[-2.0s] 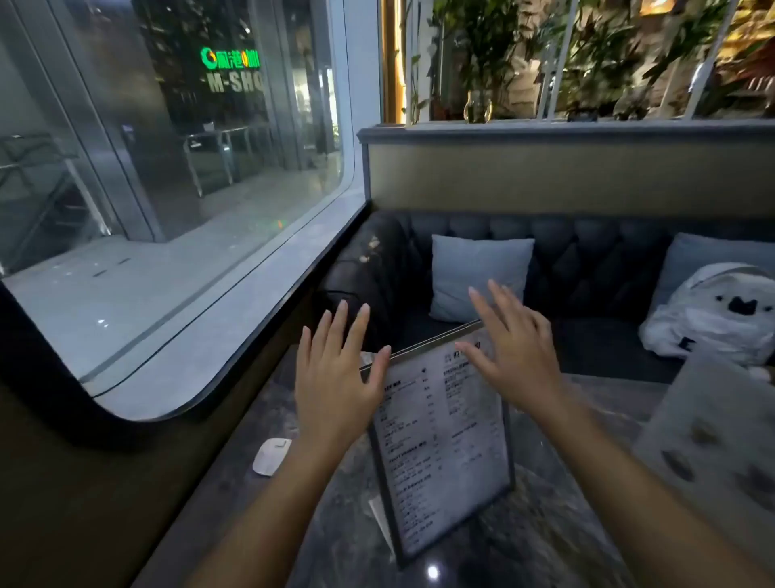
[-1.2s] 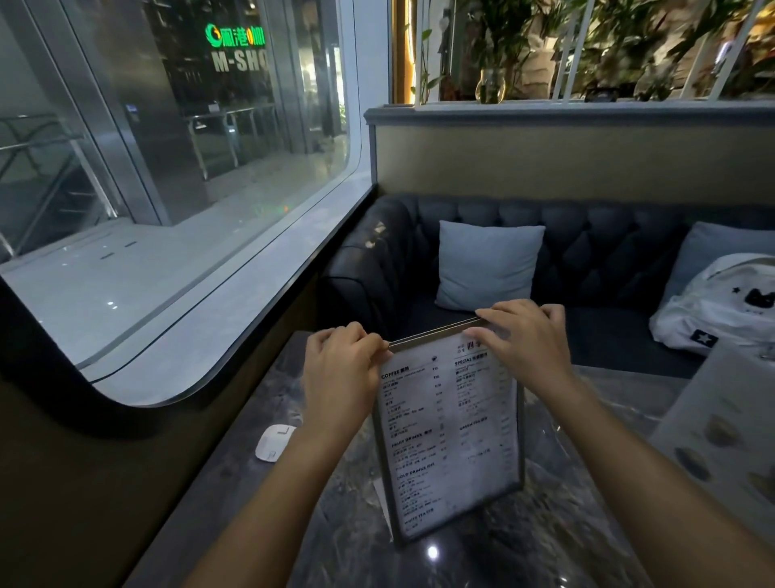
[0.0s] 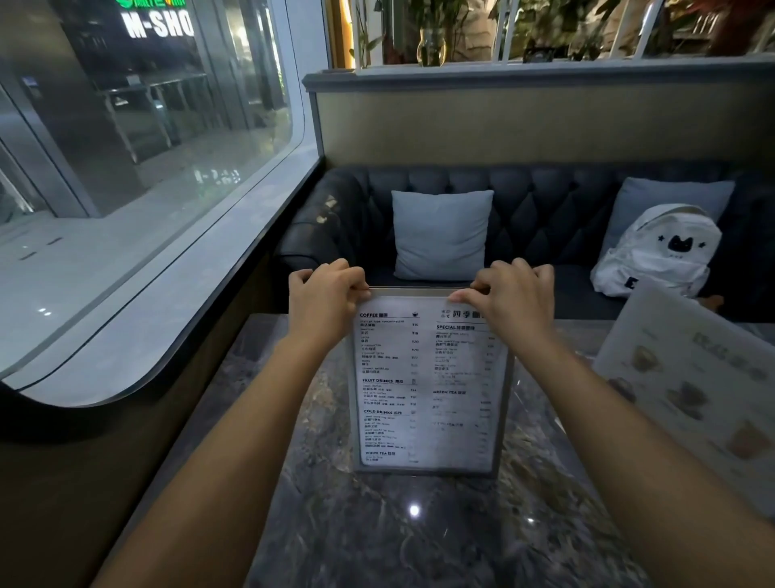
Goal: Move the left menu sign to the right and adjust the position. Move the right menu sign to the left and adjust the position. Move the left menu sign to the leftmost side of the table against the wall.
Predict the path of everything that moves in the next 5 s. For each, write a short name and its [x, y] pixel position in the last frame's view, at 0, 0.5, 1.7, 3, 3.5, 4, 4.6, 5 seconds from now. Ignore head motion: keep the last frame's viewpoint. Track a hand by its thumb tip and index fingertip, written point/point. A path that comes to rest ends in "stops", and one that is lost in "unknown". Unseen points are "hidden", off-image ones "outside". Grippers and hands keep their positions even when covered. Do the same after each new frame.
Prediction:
clear acrylic menu sign with drink pictures: [687, 398] [687, 398] [687, 417] [650, 399] [663, 401] stops
left hand: [359, 286]/[362, 291] [423, 271]/[414, 252] [678, 301]/[708, 292] [660, 308]/[678, 271] [492, 281]/[483, 247] [375, 319]/[354, 276] [361, 401]/[354, 372] [353, 400]/[357, 389]
right hand: [448, 286]/[475, 292] [478, 280]/[502, 253] outside outside [587, 276]/[597, 237] [510, 317]/[532, 281] [490, 392]/[491, 381] [497, 391]/[492, 389]

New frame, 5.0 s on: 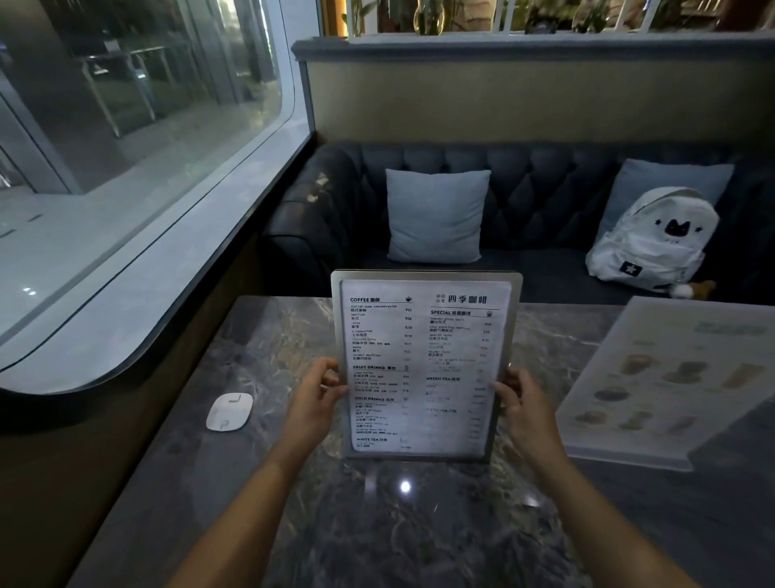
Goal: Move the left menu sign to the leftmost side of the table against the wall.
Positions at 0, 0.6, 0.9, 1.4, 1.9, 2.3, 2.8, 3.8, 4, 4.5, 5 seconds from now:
gray-framed text menu sign: [423, 369] [351, 386] [245, 430] [54, 577] outside outside [61, 587] [43, 587] outside outside outside
left hand: [344, 386]/[348, 376] [271, 434]/[269, 425] [148, 521]/[131, 519] outside outside outside outside outside outside outside outside
right hand: [493, 378]/[487, 375] [429, 379]/[423, 377] [329, 399]/[323, 394] [163, 479]/[156, 478] [117, 499]/[106, 497] [113, 512]/[107, 492] [166, 526]/[170, 515] [153, 527]/[163, 527] [146, 529]/[157, 527] [133, 532]/[145, 520] [259, 547]/[258, 499]

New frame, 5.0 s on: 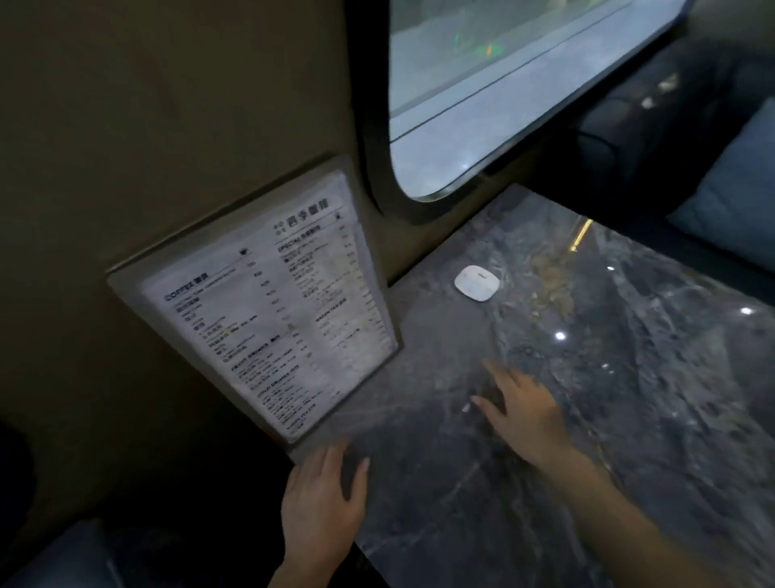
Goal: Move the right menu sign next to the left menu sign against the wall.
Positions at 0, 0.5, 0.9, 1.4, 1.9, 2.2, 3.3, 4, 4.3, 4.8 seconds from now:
clear acrylic menu sign with drink pictures: hidden outside outside outside outside outside [503, 240] [479, 234] [467, 215] [437, 194]
left hand: [368, 478]/[353, 459] [623, 508]/[604, 474] outside outside outside outside [415, 261]/[419, 274] [404, 199]/[403, 179] [390, 190]/[388, 184] [389, 187]/[382, 182]
right hand: [475, 403]/[486, 368] [730, 553]/[765, 514] outside outside outside outside [572, 240]/[569, 245] [541, 234]/[539, 241] [527, 209]/[526, 217] [482, 174]/[478, 183]

